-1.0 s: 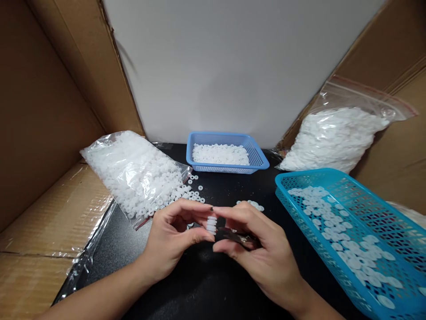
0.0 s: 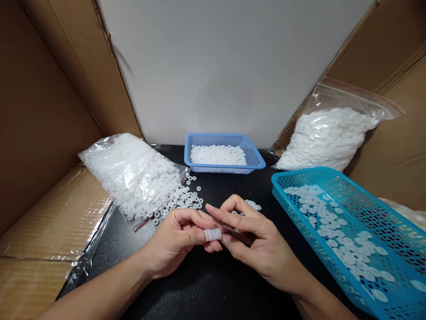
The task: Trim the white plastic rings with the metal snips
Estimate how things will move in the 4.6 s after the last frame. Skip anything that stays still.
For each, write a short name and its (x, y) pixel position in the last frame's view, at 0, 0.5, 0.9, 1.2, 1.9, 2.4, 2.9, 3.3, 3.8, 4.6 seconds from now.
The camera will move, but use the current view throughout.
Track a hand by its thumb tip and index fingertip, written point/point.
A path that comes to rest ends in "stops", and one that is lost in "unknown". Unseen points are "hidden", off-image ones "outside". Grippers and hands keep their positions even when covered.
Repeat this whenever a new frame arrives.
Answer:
metal snips: (233, 230) (217, 221) (213, 223) (213, 223) (213, 224) (238, 195) (259, 207) (242, 216) (215, 220) (212, 223)
stack of white plastic rings: (213, 235) (200, 219) (200, 221) (202, 223) (204, 223) (206, 224) (211, 231) (209, 226) (199, 213) (200, 218)
left hand: (215, 233)/(211, 231) (206, 224)/(199, 212) (207, 228)/(198, 218) (209, 231)/(199, 220) (212, 229)/(203, 219) (213, 236)/(202, 192) (216, 241)/(208, 200) (213, 238)/(205, 199) (203, 218)/(196, 216) (205, 223)/(196, 222)
right hand: (222, 233)/(205, 207) (227, 225)/(218, 203) (223, 225)/(208, 206) (223, 225)/(208, 211) (229, 227)/(210, 210) (240, 203)/(227, 179) (242, 205)/(235, 177) (233, 219)/(221, 184) (226, 225)/(215, 198) (221, 228)/(205, 209)

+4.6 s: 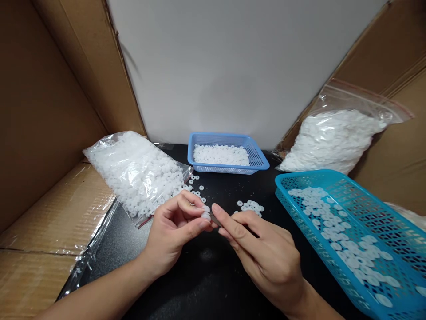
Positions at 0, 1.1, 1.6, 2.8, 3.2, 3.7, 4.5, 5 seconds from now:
metal snips: (217, 221) (217, 222) (217, 221) (260, 233) (240, 220) (236, 244) (234, 232) (240, 229)
stack of white plastic rings: (206, 215) (207, 217) (207, 216) (217, 232) (213, 224) (216, 239) (221, 225) (218, 226)
left hand: (210, 220)/(201, 219) (212, 221)/(205, 221) (213, 221)/(206, 220) (218, 234)/(218, 195) (217, 234)/(215, 214) (217, 243)/(219, 190) (226, 234)/(221, 219) (225, 238)/(217, 219)
right hand: (226, 226)/(210, 207) (229, 226)/(212, 207) (231, 225)/(212, 206) (232, 220)/(220, 223) (238, 226)/(223, 194) (211, 250)/(199, 233) (202, 237)/(223, 225) (212, 235)/(224, 224)

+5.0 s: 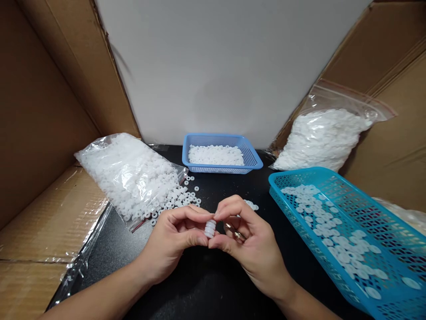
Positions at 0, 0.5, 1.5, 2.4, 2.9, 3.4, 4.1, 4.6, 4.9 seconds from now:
metal snips: (232, 230) (222, 217) (211, 221) (215, 214) (226, 208) (226, 211) (226, 213) (225, 234) (224, 230)
stack of white plastic rings: (210, 228) (201, 220) (202, 223) (204, 221) (205, 222) (205, 223) (206, 226) (209, 228) (209, 224)
left hand: (217, 240)/(210, 221) (203, 225)/(199, 202) (207, 231)/(199, 212) (209, 230)/(201, 209) (209, 234)/(204, 212) (209, 235)/(206, 214) (211, 238)/(209, 216) (216, 239)/(213, 212) (214, 234)/(213, 213)
right hand: (204, 238)/(216, 226) (228, 222)/(221, 194) (224, 225)/(208, 205) (228, 219)/(209, 203) (230, 212)/(218, 197) (228, 217)/(220, 197) (229, 218)/(219, 199) (196, 242)/(217, 229) (205, 228)/(217, 228)

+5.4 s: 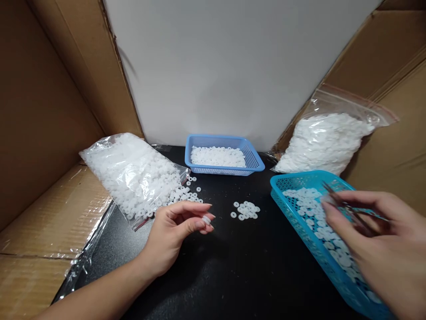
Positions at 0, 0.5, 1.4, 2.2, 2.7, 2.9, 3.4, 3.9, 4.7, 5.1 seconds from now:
metal snips: (349, 211) (321, 211) (217, 228) (216, 230) (218, 230) (225, 225) (218, 232) (219, 233) (252, 230) (246, 242)
stack of white plastic rings: (206, 220) (209, 220) (206, 226) (207, 227) (209, 230) (207, 229) (208, 230) (210, 232) stops
large teal plastic basket: (349, 232) (343, 230) (338, 231) stops
left hand: (211, 218)/(208, 208) (213, 223)/(208, 219) (220, 237)/(207, 218) (220, 233)/(207, 226) (224, 241)/(211, 215) (220, 235)/(209, 212) (221, 238)/(211, 213) (222, 239)/(213, 214) (217, 233)/(215, 210) (213, 234)/(220, 214)
right hand: (317, 198)/(326, 198) (294, 203)/(297, 201) (228, 237)/(214, 214) (224, 236)/(212, 217) (228, 236)/(212, 219) (233, 231)/(216, 211) (229, 237)/(209, 218) (230, 237)/(210, 222) (235, 219)/(231, 228) (220, 235)/(228, 243)

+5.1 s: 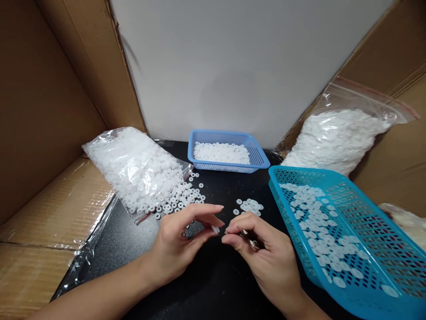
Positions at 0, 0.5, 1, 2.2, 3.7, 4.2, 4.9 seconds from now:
metal snips: (250, 239) (330, 224) (277, 233) (256, 224) (230, 224) (230, 210) (235, 151)
left hand: (215, 230)/(223, 210) (186, 186)/(202, 185) (223, 224)/(231, 214) (222, 220)/(217, 219) (229, 243)/(213, 240) (202, 194)/(204, 191) (195, 201)/(199, 196)
right hand: (223, 232)/(230, 239) (297, 206)/(303, 203) (249, 226)/(254, 228) (233, 220)/(226, 200) (210, 232)/(215, 234) (216, 219)/(212, 223) (225, 144)/(224, 147)

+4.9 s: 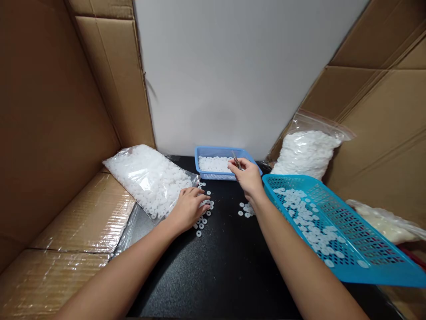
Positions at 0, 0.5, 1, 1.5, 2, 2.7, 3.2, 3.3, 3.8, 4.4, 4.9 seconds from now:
metal snips: (238, 162) (231, 177) (235, 167) (232, 180) (242, 200) (236, 196) (233, 196) (232, 196) (232, 197) (231, 196) (247, 174)
small bunch of white plastic rings: hidden hidden (212, 204) (214, 199) (224, 204) (224, 205) (224, 206) (224, 205) (225, 206) (225, 207) (234, 176)
left hand: (208, 205)/(211, 200) (209, 210)/(210, 211) (213, 204)/(214, 204) (217, 201)/(214, 186) (224, 206)/(221, 182) (228, 208)/(227, 204) (226, 207)/(226, 206) (226, 206)/(227, 205) (225, 207)/(227, 205) (228, 209)/(226, 207) (228, 231)/(224, 236)
right hand: (230, 156)/(229, 159) (224, 177)/(224, 181) (223, 165)/(225, 170) (220, 177)/(220, 188) (222, 203)/(227, 207) (226, 197)/(228, 211) (225, 199)/(226, 210) (224, 198)/(225, 210) (227, 196)/(226, 214) (228, 196)/(220, 210) (231, 173)/(231, 174)

